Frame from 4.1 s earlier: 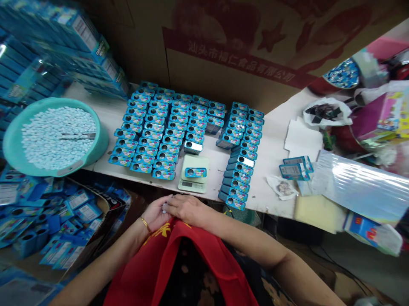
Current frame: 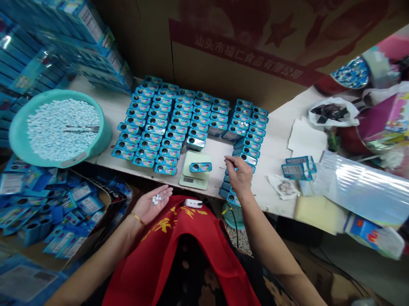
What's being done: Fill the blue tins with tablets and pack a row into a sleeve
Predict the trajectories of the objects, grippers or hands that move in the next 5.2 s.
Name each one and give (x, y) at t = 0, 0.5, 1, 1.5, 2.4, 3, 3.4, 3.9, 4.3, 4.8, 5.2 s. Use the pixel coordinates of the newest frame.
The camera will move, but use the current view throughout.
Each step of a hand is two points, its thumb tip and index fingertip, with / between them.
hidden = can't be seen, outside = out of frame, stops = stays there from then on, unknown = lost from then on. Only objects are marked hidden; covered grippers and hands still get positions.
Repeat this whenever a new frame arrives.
blue tin: (201, 167) (201, 167) (201, 167) (201, 167) (201, 167) (221, 142) (216, 133) stops
blue tin: (235, 132) (235, 132) (235, 132) (235, 132) (235, 132) (235, 132) (235, 129) (213, 159) (198, 166) stops
handful of white tablets: (157, 199) (159, 200) (171, 205) (175, 202) (170, 201) (166, 200) (168, 200) (171, 198) (164, 199) (159, 201) (163, 204)
left hand: (161, 192)/(166, 186) (165, 196)/(168, 187) (180, 202)/(186, 185) (180, 200)/(185, 188) (179, 206)/(185, 191) (172, 197)/(174, 187) (172, 196)/(174, 187) (174, 197)/(176, 187) (168, 198)/(171, 188) (163, 198)/(165, 187) (166, 200)/(170, 192)
right hand: (228, 162)/(224, 158) (216, 164)/(214, 159) (179, 203)/(174, 198) (196, 178)/(191, 177) (179, 209)/(174, 207) (221, 147)/(223, 136) (230, 132)/(231, 129) (219, 163)/(216, 165) (207, 168)/(205, 164) (199, 169)/(193, 164) (211, 179)/(207, 174)

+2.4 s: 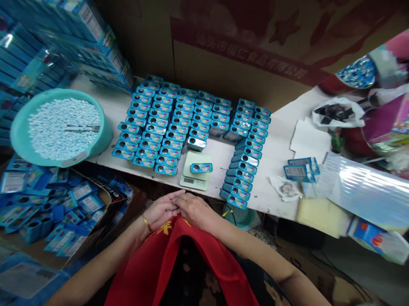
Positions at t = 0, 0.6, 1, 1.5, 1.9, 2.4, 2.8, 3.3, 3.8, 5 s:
blue tin: (201, 168) (223, 143) (218, 133) stops
blue tin: (236, 132) (236, 132) (238, 128) (214, 159) (199, 167) (195, 167) (198, 168) (198, 168) (198, 168) (199, 173)
handful of white tablets: (170, 201) (167, 201) (168, 200) (172, 198) (164, 199) (159, 202) (163, 204) (163, 203) (170, 199) (186, 173)
left hand: (179, 207)/(185, 191) (172, 197)/(175, 188) (173, 197)/(175, 188) (174, 198)/(177, 188) (168, 198)/(171, 188) (163, 198)/(166, 188) (166, 201)/(170, 192) (167, 198)/(171, 188) (169, 187)/(175, 188) (188, 164)/(191, 163)
right hand: (180, 211)/(174, 207) (223, 147)/(224, 136) (232, 132)/(233, 129) (220, 164)/(218, 166) (208, 169)/(206, 165) (200, 170)/(194, 164) (212, 180)/(208, 175) (205, 179)/(202, 173) (188, 189)/(183, 180) (213, 176)/(206, 166)

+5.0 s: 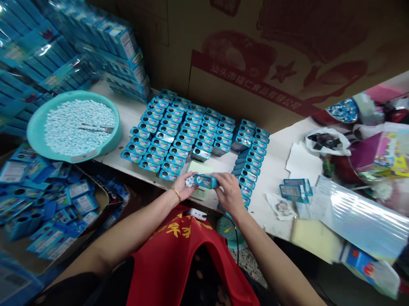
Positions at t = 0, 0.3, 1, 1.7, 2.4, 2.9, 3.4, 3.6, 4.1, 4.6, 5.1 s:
handful of white tablets: (190, 181) (176, 185) (166, 204) (175, 204) (187, 184) (190, 182) (175, 192) (166, 199) (162, 207) (165, 206) (166, 206)
left hand: (193, 173)/(196, 172) (179, 177)/(182, 176) (169, 197)/(173, 193) (181, 197)/(186, 192) (190, 181)/(195, 174) (193, 180)/(195, 174) (179, 187)/(182, 182) (170, 195)/(173, 190) (166, 200)/(169, 195) (170, 200)/(173, 195) (171, 201)/(174, 196)
right hand: (216, 186)/(211, 176) (208, 180)/(210, 173) (225, 192)/(222, 186) (182, 206)/(177, 195) (201, 180)/(196, 178) (211, 178)/(205, 174) (204, 203)/(201, 200) (201, 207)/(198, 203) (200, 191)/(199, 190) (203, 192)/(200, 191) (201, 190)/(198, 184)

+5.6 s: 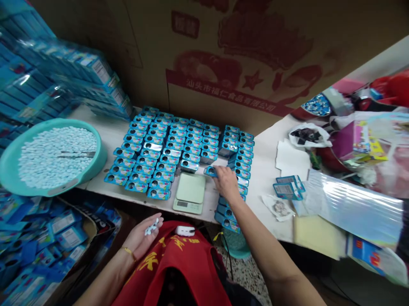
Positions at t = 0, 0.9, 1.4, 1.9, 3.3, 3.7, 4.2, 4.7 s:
blue tin: (213, 172) (208, 165) stops
blue tin: (228, 148) (228, 146) (228, 155) (190, 190) (193, 191) (191, 197) (197, 199) (197, 191)
handful of white tablets: (151, 228) (156, 232) (152, 229) (163, 224) (167, 212) (177, 199) (182, 198) (174, 203)
left hand: (156, 221)/(159, 214) (160, 224)/(162, 217) (156, 223)/(159, 216) (167, 216)/(171, 212) (169, 202)/(173, 202) (180, 189)/(184, 188) (183, 188)/(188, 187) (174, 192)/(179, 191)
right hand: (212, 177)/(212, 166) (230, 146)/(226, 141) (232, 159)/(232, 157) (186, 201)/(183, 197) (200, 197)/(197, 186) (197, 204)/(189, 194) (199, 207)/(190, 197) (202, 195)/(203, 186)

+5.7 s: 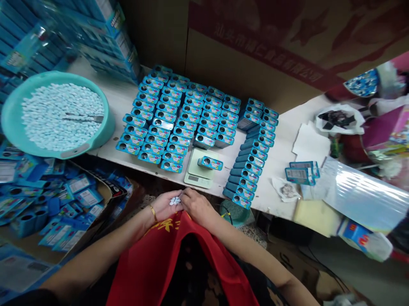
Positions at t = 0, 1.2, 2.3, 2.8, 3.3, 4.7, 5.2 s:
blue tin: (242, 201) (242, 201) (242, 201) (252, 200) (233, 175) (235, 182) (234, 182)
pale green digital scale: (201, 169) (201, 169) (204, 168) hidden hidden (215, 178) (215, 178)
handful of white tablets: (174, 201) (180, 198) hidden hidden hidden (213, 209) (192, 208)
left hand: (182, 192)/(186, 193) (185, 192)/(190, 190) (195, 177)/(193, 172) unknown
right hand: (184, 202)/(180, 200) (210, 188)/(203, 182) (237, 162)/(236, 154) (242, 204)/(240, 204) (229, 180)/(228, 184) (231, 190)/(225, 186) (248, 189)/(241, 184)

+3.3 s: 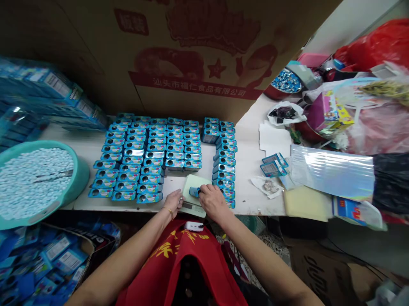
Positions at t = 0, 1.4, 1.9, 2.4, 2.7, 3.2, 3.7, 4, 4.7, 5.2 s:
blue tin: (197, 192) (205, 197) (203, 197) (202, 196) (200, 195) (191, 204) (197, 199) (198, 196) stops
handful of white tablets: hidden (192, 231) (172, 237) (164, 237) (169, 232) (178, 206) (178, 206) (166, 220) (156, 231) (155, 232)
right hand: (201, 197)/(202, 200) (203, 206)/(198, 204) (216, 200)/(210, 198) (211, 202)/(209, 189) (206, 201)/(203, 189) (198, 209)/(190, 198) (204, 204)/(199, 192) (205, 201)/(203, 188) (222, 191)/(220, 186) (203, 202)/(203, 186)

